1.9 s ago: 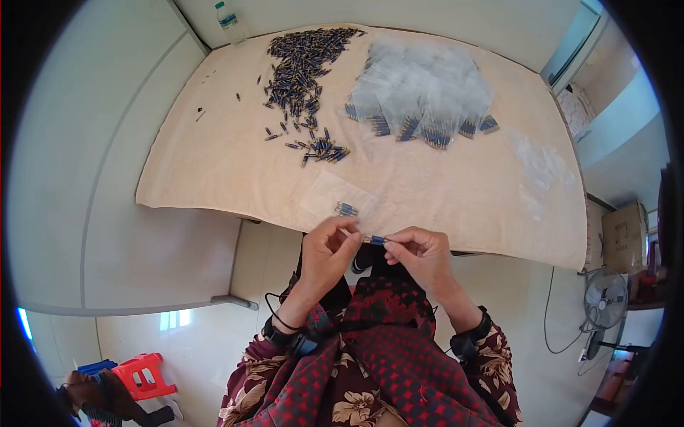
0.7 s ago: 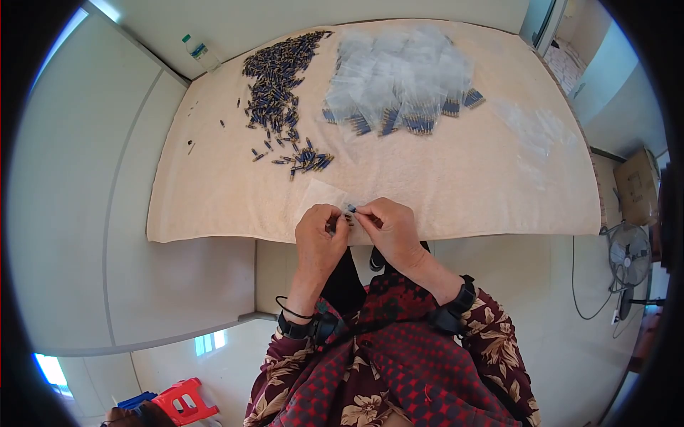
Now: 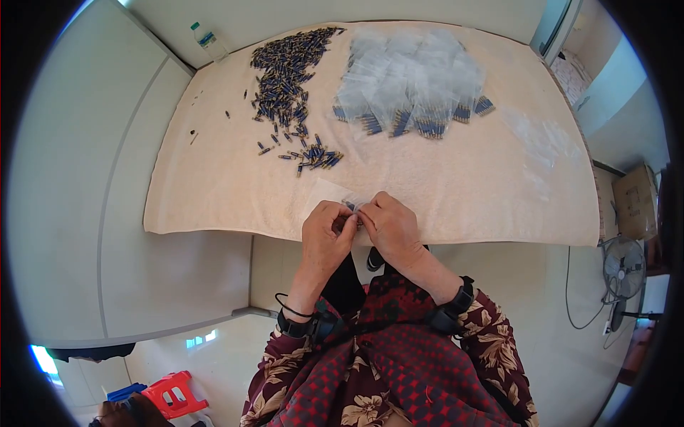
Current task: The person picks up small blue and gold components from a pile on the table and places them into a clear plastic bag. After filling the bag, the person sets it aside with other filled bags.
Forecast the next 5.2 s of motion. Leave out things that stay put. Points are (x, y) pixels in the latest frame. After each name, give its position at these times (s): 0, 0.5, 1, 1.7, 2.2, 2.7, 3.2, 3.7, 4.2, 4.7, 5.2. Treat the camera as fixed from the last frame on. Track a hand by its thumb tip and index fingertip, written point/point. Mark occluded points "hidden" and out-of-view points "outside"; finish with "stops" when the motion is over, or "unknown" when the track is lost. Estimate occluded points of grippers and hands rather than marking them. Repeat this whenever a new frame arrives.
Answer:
clear plastic bag: (336, 199) (332, 206) (328, 207) stops
small bunch of blue and gold components: hidden hidden hidden hidden hidden hidden (360, 192) (351, 236) (354, 239) (365, 235) (379, 252)
left hand: (352, 219)/(349, 215) (333, 237)/(334, 225) (337, 235)/(336, 223) (309, 192)/(308, 182) (310, 169)/(308, 162) (313, 160)/(309, 159) (318, 207)/(324, 208) (346, 234)/(343, 217) (349, 232)/(344, 218) (365, 241)/(365, 240) (374, 253)/(372, 251)
right hand: (364, 216)/(364, 210) (368, 214)/(365, 207) (364, 223)/(363, 218) (341, 159)/(342, 154) (326, 155)/(321, 151) (342, 150)/(336, 143) (365, 188)/(356, 183) (356, 239)/(350, 228) (358, 242)/(351, 231) (371, 233)/(367, 226) (388, 248)/(387, 248)

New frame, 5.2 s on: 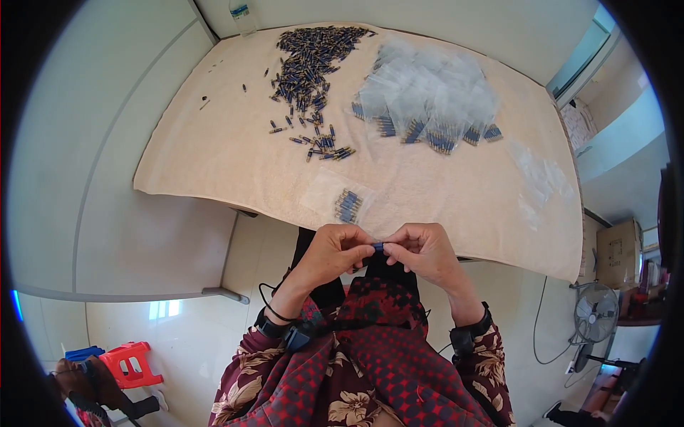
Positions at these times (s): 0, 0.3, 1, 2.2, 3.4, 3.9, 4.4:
clear plastic bag: (339, 200) (341, 189) (346, 186) (344, 188) stops
small bunch of blue and gold components: (377, 248) (388, 220) (367, 205) hidden hidden hidden hidden
left hand: (371, 247)/(369, 246) (365, 216)/(356, 202) (356, 208)/(351, 207) (351, 209)/(352, 200) stops
right hand: (388, 245)/(386, 245) (398, 221)/(396, 223) (374, 208)/(373, 209) (364, 194)/(365, 192) (361, 192)/(364, 189) stops

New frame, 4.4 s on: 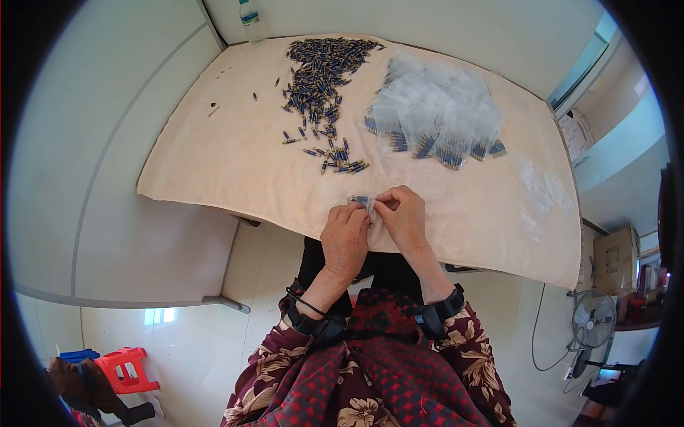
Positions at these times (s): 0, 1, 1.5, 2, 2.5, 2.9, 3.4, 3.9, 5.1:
left hand: (365, 220)/(365, 214) (350, 217)/(356, 204) (348, 215)/(355, 200) (348, 215)/(354, 193) (348, 215)/(356, 197) (348, 215)/(356, 195) (349, 193)/(352, 178) (353, 199)/(345, 192) (350, 206)/(348, 200)
right hand: (376, 202)/(379, 199) (376, 198)/(378, 198) (384, 201)/(386, 198) (370, 211)/(378, 203) (368, 213)/(375, 197) (369, 214)/(371, 199) (378, 196)/(378, 190) (365, 189)/(366, 185) (373, 202)/(369, 197)

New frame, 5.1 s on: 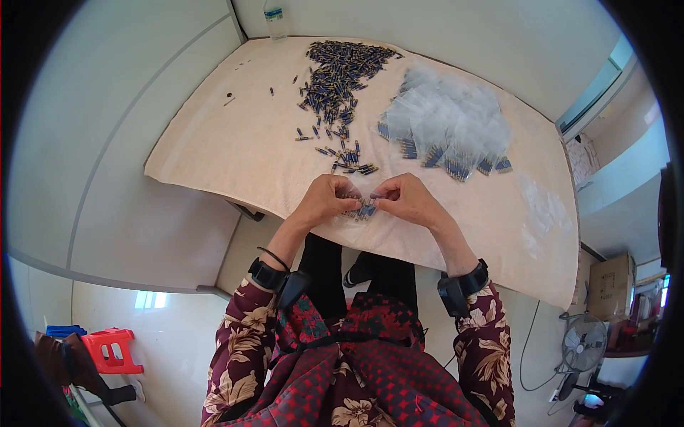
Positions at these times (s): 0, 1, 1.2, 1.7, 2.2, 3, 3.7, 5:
clear plastic bag: (363, 201) (364, 196) (369, 191) (368, 180) (368, 180) (377, 220) (402, 225) (400, 182)
left hand: (356, 207)/(355, 201) (362, 201)/(365, 193) (361, 208)/(367, 195) (362, 208)/(365, 195) (360, 204)/(364, 192) (360, 235)/(368, 226) (375, 208)/(386, 210) (373, 191)/(380, 185)
right hand: (379, 205)/(376, 200) (388, 197)/(382, 195) (395, 189)/(389, 186) (399, 181)/(394, 179) (395, 188)/(387, 183) (390, 179)/(393, 174) (397, 197)/(397, 200) (420, 184)/(407, 185)

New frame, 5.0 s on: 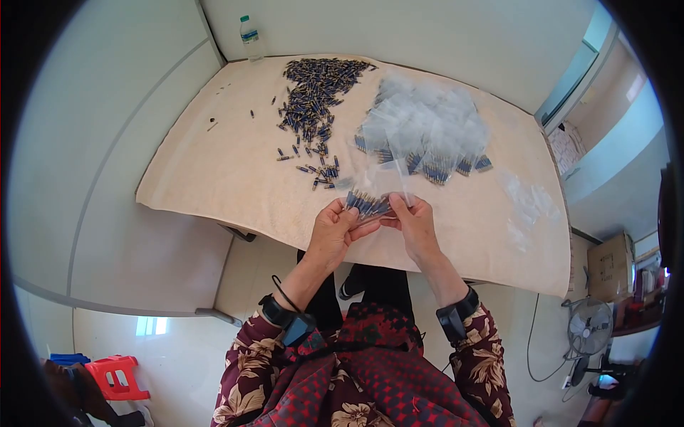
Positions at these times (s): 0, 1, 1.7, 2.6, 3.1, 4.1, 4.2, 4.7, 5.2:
clear plastic bag: (377, 192) (366, 190) (363, 192) (382, 209) (381, 209) (373, 204) (373, 204) (369, 201) (368, 207)
left hand: (351, 204)/(359, 197) (358, 213)/(361, 204) (356, 210)/(359, 201) (356, 217)/(359, 213) (351, 213)/(355, 211) (344, 217)/(342, 212) (345, 217)/(342, 210) (352, 231)/(347, 213) (344, 226)/(345, 219)
right hand: (396, 193)/(384, 195) (382, 195)/(382, 191) (378, 195)/(372, 188) (374, 207)/(371, 205) (377, 209)/(366, 207) (369, 206)/(354, 208) (368, 204)/(354, 206) (366, 205)/(350, 209) (352, 217)/(346, 209)

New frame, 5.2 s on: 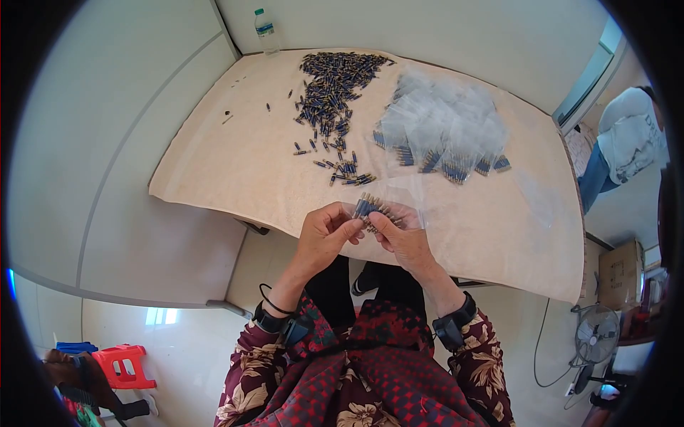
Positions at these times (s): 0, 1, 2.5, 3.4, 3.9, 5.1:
clear plastic bag: (387, 205) (382, 207) (367, 209) (350, 217) (361, 201) (394, 192)
left hand: (362, 224)/(364, 217) (356, 212)/(351, 212) (360, 212)/(371, 215) (347, 219)/(361, 223) (364, 219)/(371, 209) (393, 215)/(389, 213)
right hand: (371, 215)/(364, 207) (358, 223)/(358, 215) (356, 236)/(356, 225) (365, 235)/(364, 227) (370, 223)/(370, 218) (396, 209)/(397, 213)

